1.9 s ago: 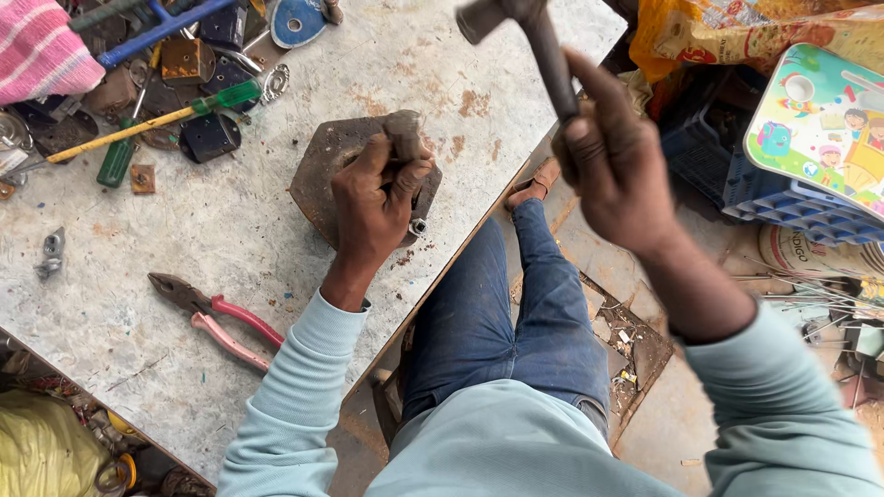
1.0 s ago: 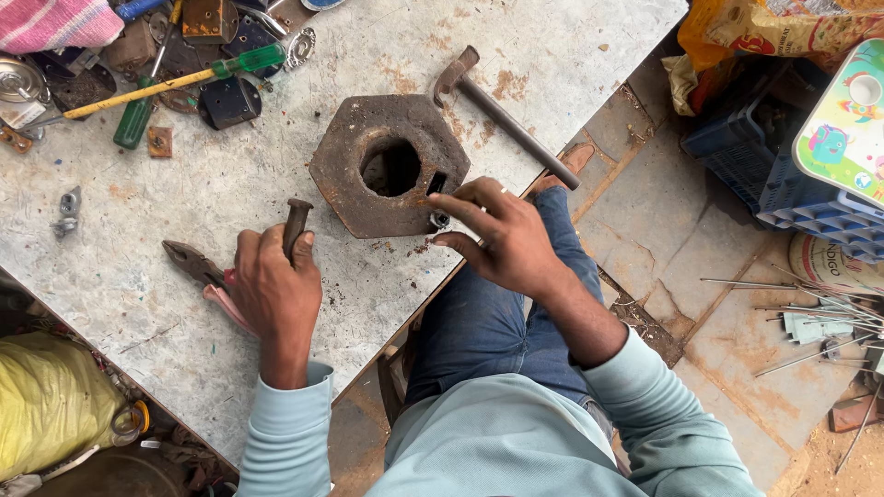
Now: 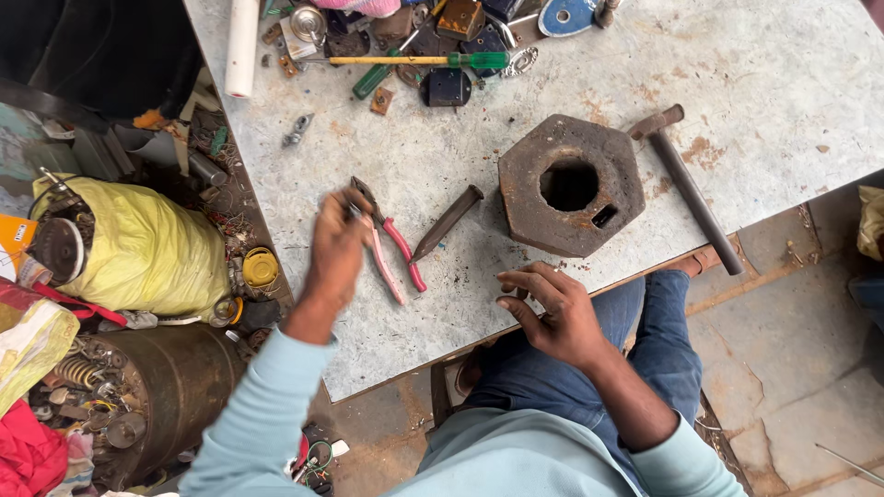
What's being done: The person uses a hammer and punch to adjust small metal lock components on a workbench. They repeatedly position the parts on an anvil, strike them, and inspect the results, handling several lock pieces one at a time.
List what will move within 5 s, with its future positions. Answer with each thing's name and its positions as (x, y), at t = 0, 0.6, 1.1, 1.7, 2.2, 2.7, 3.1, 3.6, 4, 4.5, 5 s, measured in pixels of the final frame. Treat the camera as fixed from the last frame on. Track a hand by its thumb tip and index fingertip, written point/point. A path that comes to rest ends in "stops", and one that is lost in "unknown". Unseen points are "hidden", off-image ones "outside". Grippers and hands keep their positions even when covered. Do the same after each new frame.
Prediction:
small grey lock piece: (355, 210) (305, 150) (284, 157) (284, 157) (284, 157) (284, 157) (280, 148) (257, 145) (266, 142) (276, 136) (258, 120)
left hand: (371, 225)/(365, 198) (315, 165)/(310, 145) (467, 262)/(452, 238) (506, 281)/(498, 267) (504, 281)/(497, 268) (295, 175)/(268, 158) (302, 159)/(264, 126) (241, 132)/(250, 130) (243, 130)/(256, 123) (298, 144)/(279, 122) (271, 134)/(252, 113)
right hand: (500, 306)/(502, 278) (502, 293)/(500, 272) (578, 301)/(583, 284) (618, 261)/(624, 246) (619, 257)/(625, 244) (635, 245)/(639, 233) (636, 236)/(638, 225) (634, 231)/(637, 222) (633, 229)/(636, 221) (634, 232)/(636, 221) (636, 237)/(637, 225)

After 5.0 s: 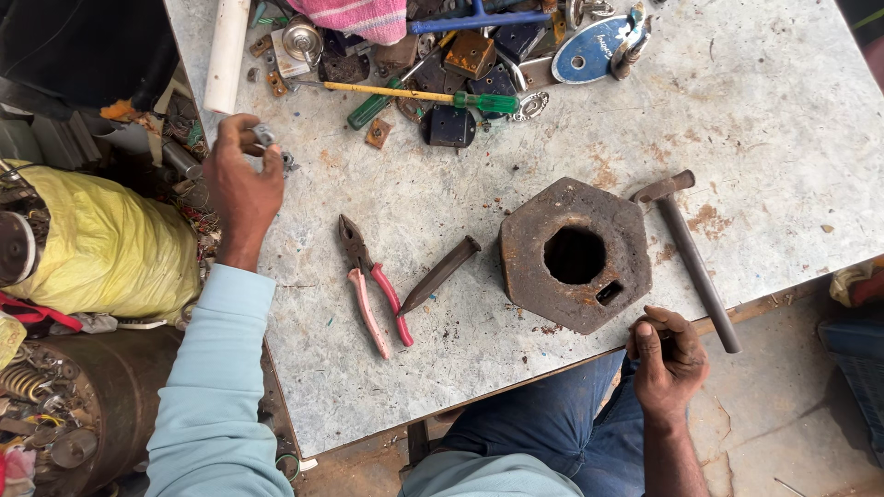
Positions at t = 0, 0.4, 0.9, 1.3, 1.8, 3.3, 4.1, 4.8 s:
brass lock piece: (276, 83) (276, 83) (276, 83) (276, 83) (276, 83) (438, 231) (533, 280) (592, 286)
small grey lock piece: (262, 135) (264, 148) (260, 147) (248, 159) (272, 128) stops
left hand: (275, 147)/(258, 121) (275, 159)/(254, 134) (278, 160)/(261, 134) (263, 155)/(258, 133) (264, 143)/(254, 124) (418, 224)/(425, 208) (532, 300)/(524, 255) (575, 305)/(574, 278)
right hand: (646, 325)/(649, 311) (648, 323)/(651, 312) (646, 322)/(651, 310) (650, 321)/(656, 309) (642, 306)/(659, 297) (628, 313)/(654, 301) (626, 344)/(656, 330) (630, 366)/(656, 356)

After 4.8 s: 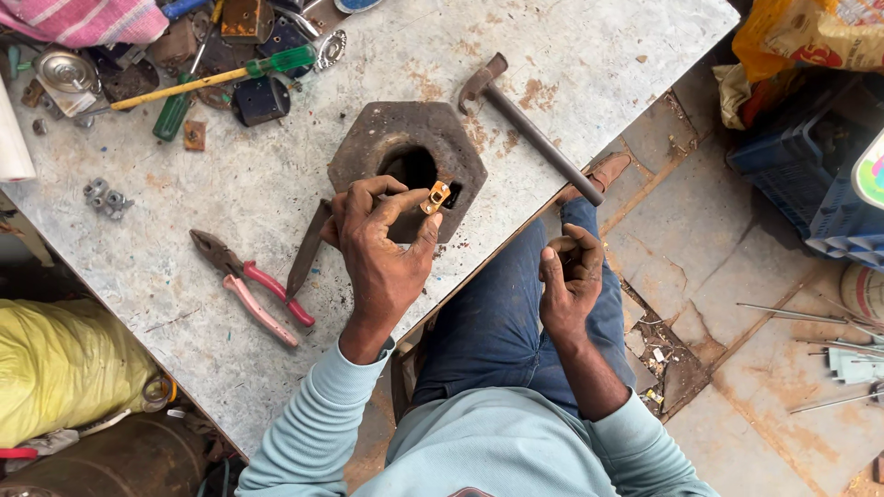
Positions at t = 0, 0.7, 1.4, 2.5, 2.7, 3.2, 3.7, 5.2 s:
steel punch: (308, 248) (308, 248) (308, 248) (308, 248) (308, 248) (276, 210) (431, 135) (445, 142)
brass lock piece: (435, 197) (468, 189) (472, 196) (468, 202) stops
left hand: (444, 221)/(429, 197) (458, 218)/(441, 202) (471, 218)/(451, 195) (365, 202)/(353, 186) (313, 220)/(291, 199) (295, 227)/(273, 216) (450, 152)/(444, 121) (461, 165)/(457, 119)
right hand: (549, 250)/(568, 229) (553, 264)/(569, 245) (545, 278)/(560, 258) (555, 290)/(571, 270) (564, 289)/(581, 271) (566, 294)/(584, 273) (569, 303)/(588, 281) (568, 302)/(587, 282)

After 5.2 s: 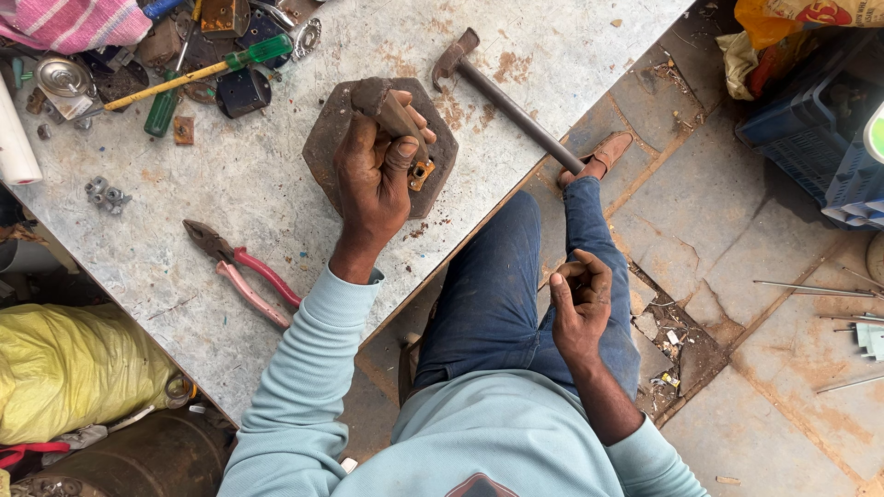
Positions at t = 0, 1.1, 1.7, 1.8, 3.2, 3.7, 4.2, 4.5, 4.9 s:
steel punch: (391, 117) (360, 101) (301, 113) (305, 114) (334, 110) (311, 116) (304, 120) stops
brass lock piece: (420, 173) (420, 173) (403, 161) (406, 165) (409, 177) (411, 178) (420, 167) (434, 161) (416, 169)
left hand: (413, 139)/(409, 96) (377, 127)/(375, 83) (342, 136)/(351, 93) (342, 138)/(353, 91) (373, 133)/(372, 101) (347, 133)/(348, 98) (338, 134)/(341, 102) (344, 135)/(346, 102) (338, 133)/(336, 100)
right hand: (557, 276)/(576, 256) (480, 200)/(479, 180) (425, 180)/(419, 153) (431, 180)/(428, 154) (404, 202)/(430, 186) (420, 196)/(430, 163) (426, 172)/(429, 154) (448, 160)/(439, 154) (432, 186)/(422, 159)

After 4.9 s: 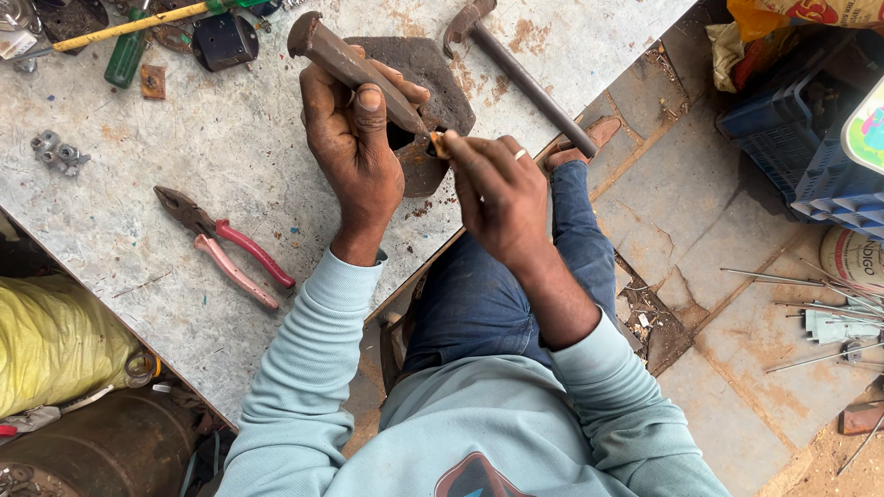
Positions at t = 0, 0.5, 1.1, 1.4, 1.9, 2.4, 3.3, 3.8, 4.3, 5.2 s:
metal-handled hammer: (522, 79) (522, 79) (522, 79) (522, 79) (522, 79) (522, 79) (522, 79) (513, 75) (509, 71) (446, 59)
steel punch: (359, 73) (364, 75) (368, 76) (360, 77) (363, 81) (370, 85) (413, 105) (415, 116) (408, 100) (406, 114)
left hand: (371, 95)/(362, 56) (378, 102)/(371, 62) (383, 102)/(376, 61) (375, 104)/(365, 64) (375, 110)/(372, 70) (376, 116)/(384, 80) (426, 135)/(428, 99) (427, 145)/(434, 118) (424, 133)/(429, 110) (418, 145)/(417, 112)
right hand: (455, 163)/(449, 132) (429, 174)/(443, 144) (430, 175)/(441, 138) (427, 162)/(454, 135) (437, 157)/(436, 122) (437, 155)/(434, 125) (456, 140)/(450, 111) (523, 107)/(537, 81) (525, 93)/(534, 74) (444, 134)/(421, 125)

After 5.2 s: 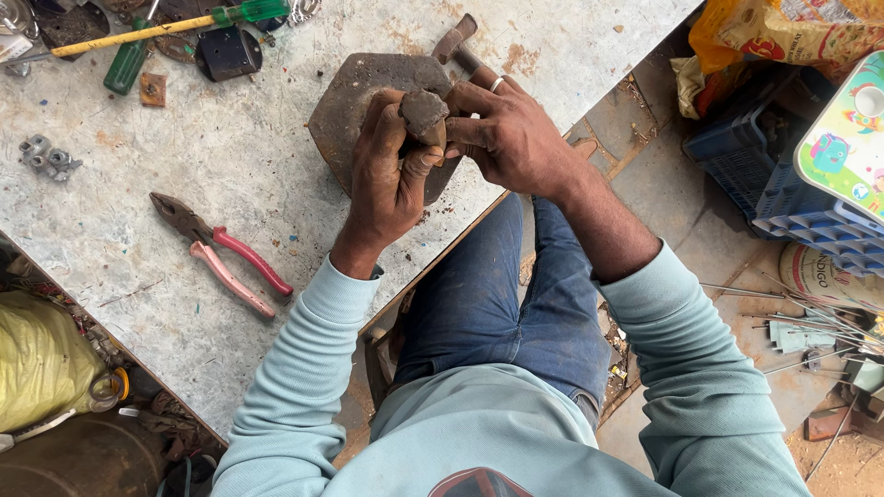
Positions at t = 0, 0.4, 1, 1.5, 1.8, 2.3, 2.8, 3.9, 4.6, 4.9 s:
metal-handled hammer: (483, 76) (483, 76) (483, 76) (483, 76) (508, 91) (672, 71) (759, 247) (538, 109) (474, 90) (474, 90)
steel punch: (427, 120) (423, 119) (427, 107) (435, 105) (440, 111) (456, 116) (464, 122) (379, 108) (351, 100) (355, 105)
left hand: (439, 148)/(435, 120) (436, 149)/(432, 124) (446, 140)/(433, 114) (455, 140)/(448, 120) (453, 141)/(450, 127) (458, 146)/(458, 122) (467, 152)/(456, 117) (375, 125)/(406, 109) (353, 113)/(380, 105) (354, 116)/(382, 105)
right hand: (449, 145)/(429, 135) (457, 146)/(431, 141) (455, 150)/(437, 141) (519, 115)/(531, 76) (514, 112)/(531, 91) (718, 132)/(733, 51) (693, 148)/(675, 67) (566, 144)/(574, 107) (448, 163)/(432, 154) (449, 136)/(440, 128)

